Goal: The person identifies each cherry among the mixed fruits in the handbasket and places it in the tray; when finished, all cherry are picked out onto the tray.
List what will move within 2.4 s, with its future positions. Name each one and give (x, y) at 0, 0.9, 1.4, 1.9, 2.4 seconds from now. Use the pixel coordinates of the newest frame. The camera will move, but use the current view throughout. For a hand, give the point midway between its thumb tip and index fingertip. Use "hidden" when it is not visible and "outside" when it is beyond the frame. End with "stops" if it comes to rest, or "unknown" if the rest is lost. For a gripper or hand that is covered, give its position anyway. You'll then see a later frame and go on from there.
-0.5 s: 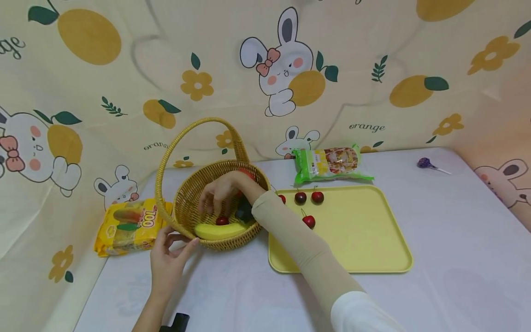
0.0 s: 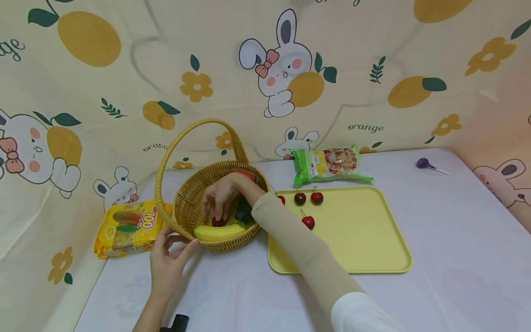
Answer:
dark red cherry: (218, 221) (200, 196) (242, 168) (310, 214) (329, 212)
right hand: (216, 219) (202, 206) (239, 175) (309, 215) (330, 216)

